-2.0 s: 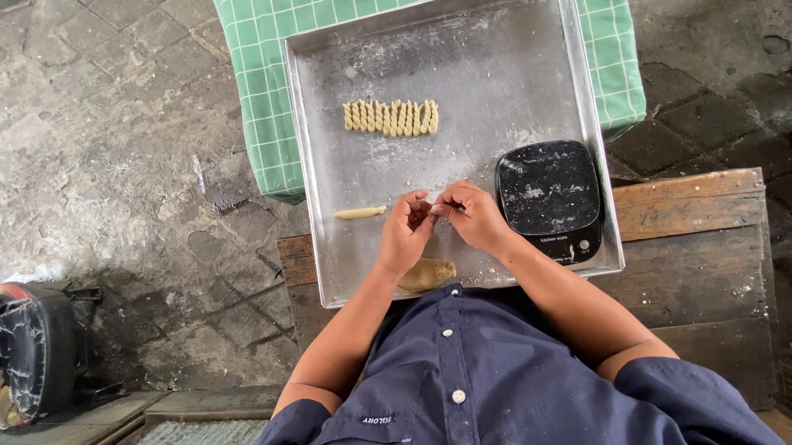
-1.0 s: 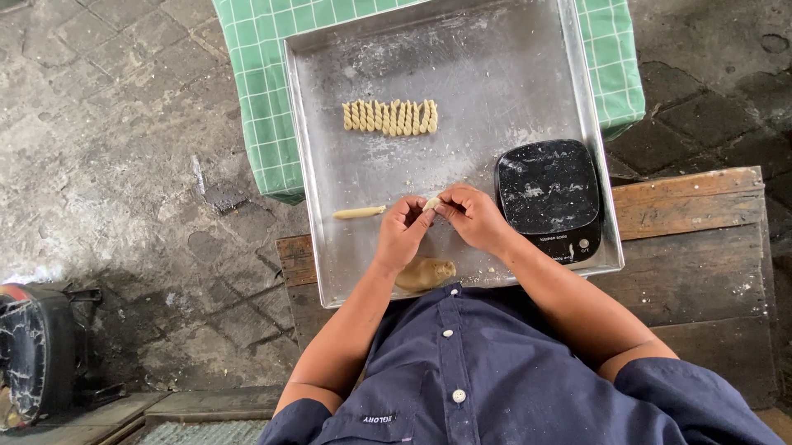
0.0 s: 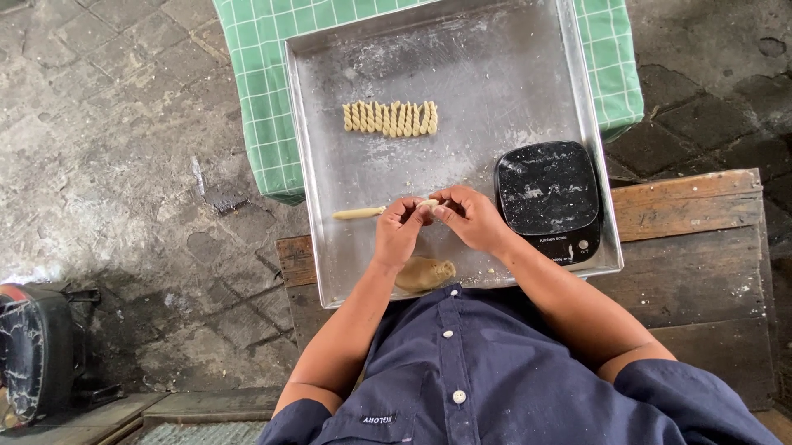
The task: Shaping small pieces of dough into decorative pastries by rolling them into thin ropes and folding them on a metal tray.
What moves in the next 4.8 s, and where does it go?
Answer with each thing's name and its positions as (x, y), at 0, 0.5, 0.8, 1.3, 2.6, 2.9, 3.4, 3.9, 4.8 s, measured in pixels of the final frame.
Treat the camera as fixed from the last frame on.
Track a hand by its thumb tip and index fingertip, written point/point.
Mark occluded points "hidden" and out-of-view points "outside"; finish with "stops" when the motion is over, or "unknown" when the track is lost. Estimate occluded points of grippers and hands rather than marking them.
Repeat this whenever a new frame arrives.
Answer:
right hand: (435, 206)/(432, 206) (434, 207)/(434, 212) (438, 208)/(434, 191) (436, 214)/(438, 188) (434, 209)/(437, 205) stops

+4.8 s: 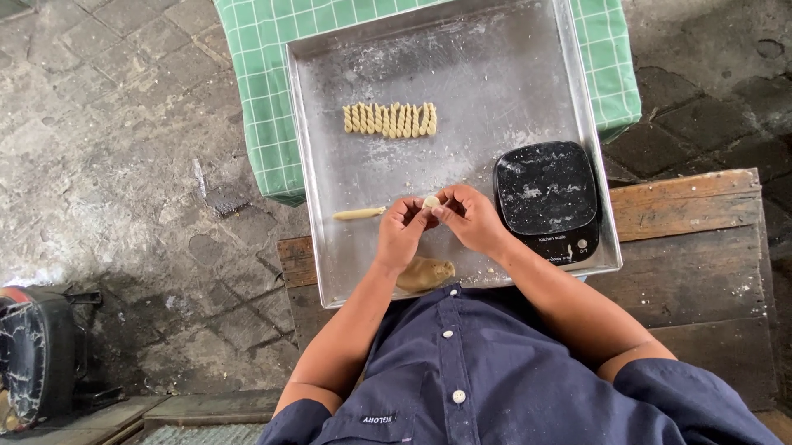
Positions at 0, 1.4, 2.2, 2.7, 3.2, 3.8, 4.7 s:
left hand: (428, 207)/(428, 206) (432, 210)/(430, 205) (429, 209)/(431, 206) (425, 205)/(426, 202) (426, 207)/(430, 205) (425, 207)/(430, 205) (424, 210)/(419, 186)
right hand: (432, 206)/(435, 205) (436, 208)/(439, 211) (439, 209)/(439, 179) (437, 203)/(436, 196) (436, 206)/(432, 200) (433, 209)/(433, 204) (436, 211)/(438, 204)

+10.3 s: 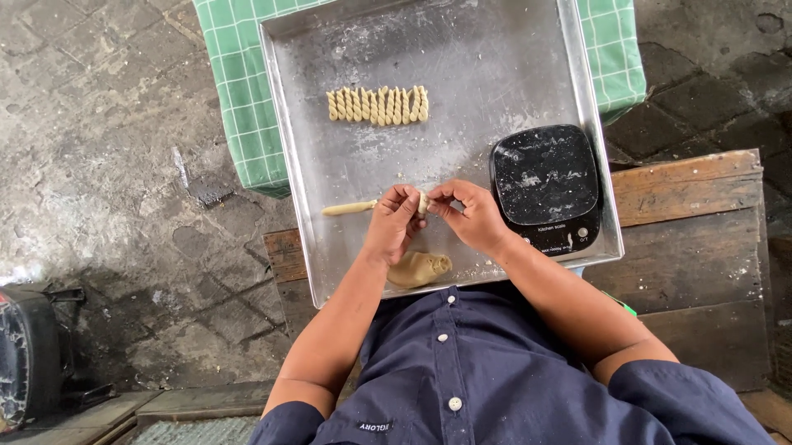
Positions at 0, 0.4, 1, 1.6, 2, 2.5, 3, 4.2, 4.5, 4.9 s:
left hand: (417, 193)/(417, 196) (419, 194)/(425, 202) (418, 197)/(422, 194) (428, 202)/(424, 193) (417, 194)/(415, 190) (429, 204)/(425, 200) (423, 203)/(427, 198) (396, 176)/(443, 144) (389, 196)/(443, 163) (378, 190)/(410, 126)
right hand: (425, 205)/(430, 197) (425, 206)/(428, 198) (432, 199)/(435, 190) (432, 197)/(428, 196) (433, 198)/(433, 193) (431, 196)/(432, 196) (428, 203)/(433, 189) (364, 295)/(352, 198) (377, 321)/(354, 233) (412, 178)/(419, 99)

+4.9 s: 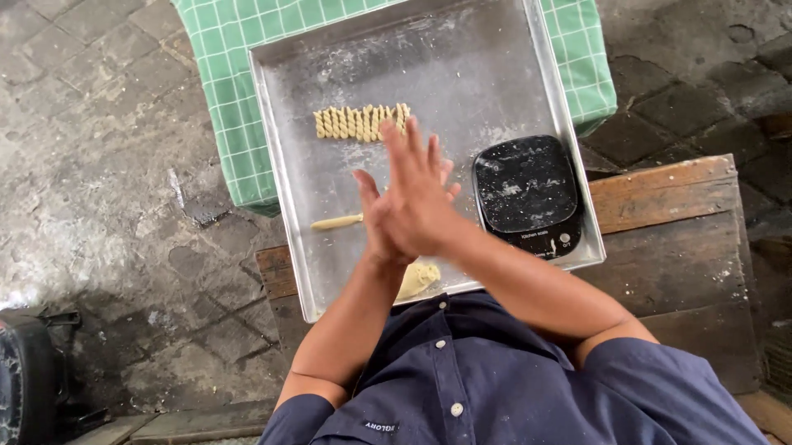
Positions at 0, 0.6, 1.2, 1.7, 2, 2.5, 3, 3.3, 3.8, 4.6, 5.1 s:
small piece of dough: hidden (406, 203) (431, 204) hidden hidden hidden hidden (403, 189) (398, 191) (391, 193) (399, 189)
left hand: (357, 204)/(386, 143) (330, 177)/(404, 128) (358, 192)/(418, 145) (345, 187)/(396, 134) (339, 213)/(374, 141) (316, 177)/(343, 123) (335, 178)/(378, 120) (351, 171)/(416, 126) (343, 178)/(415, 131) (347, 180)/(408, 145) (322, 161)/(395, 119)
right hand: (386, 191)/(393, 118) (439, 135)/(433, 67) (451, 98)/(440, 46) (369, 183)/(382, 125) (363, 201)/(378, 134) (365, 243)/(364, 170) (408, 116)/(420, 49) (410, 127)/(429, 52) (379, 124)/(402, 56) (368, 142)/(393, 82) (355, 166)/(383, 97)

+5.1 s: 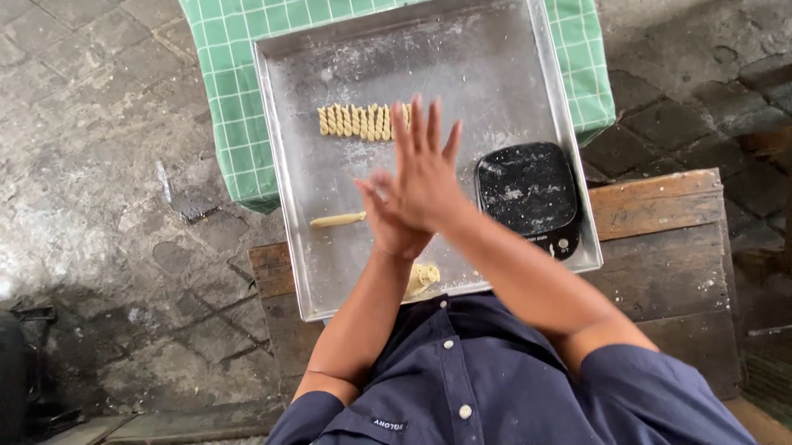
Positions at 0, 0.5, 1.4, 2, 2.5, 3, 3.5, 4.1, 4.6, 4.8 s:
small piece of dough: (408, 194) (416, 190) (426, 186) (414, 179) (421, 183) (426, 187) (421, 187) (419, 194) stops
left hand: (335, 163)/(412, 125) (341, 187)/(415, 143) (426, 192)/(422, 186) (405, 173)/(413, 166) (412, 176)/(415, 174) (425, 183)/(424, 182) (416, 186)/(411, 184) (410, 189)/(407, 189) (419, 194)/(415, 189) (412, 195)/(406, 191)
right hand: (367, 170)/(397, 104) (418, 199)/(423, 179) (430, 193)/(429, 184) (424, 212)/(437, 180) (418, 201)/(423, 187) (428, 186)/(432, 179) (423, 209)/(423, 181) (421, 201)/(420, 192) (426, 193)/(424, 194) (446, 199)/(426, 192)

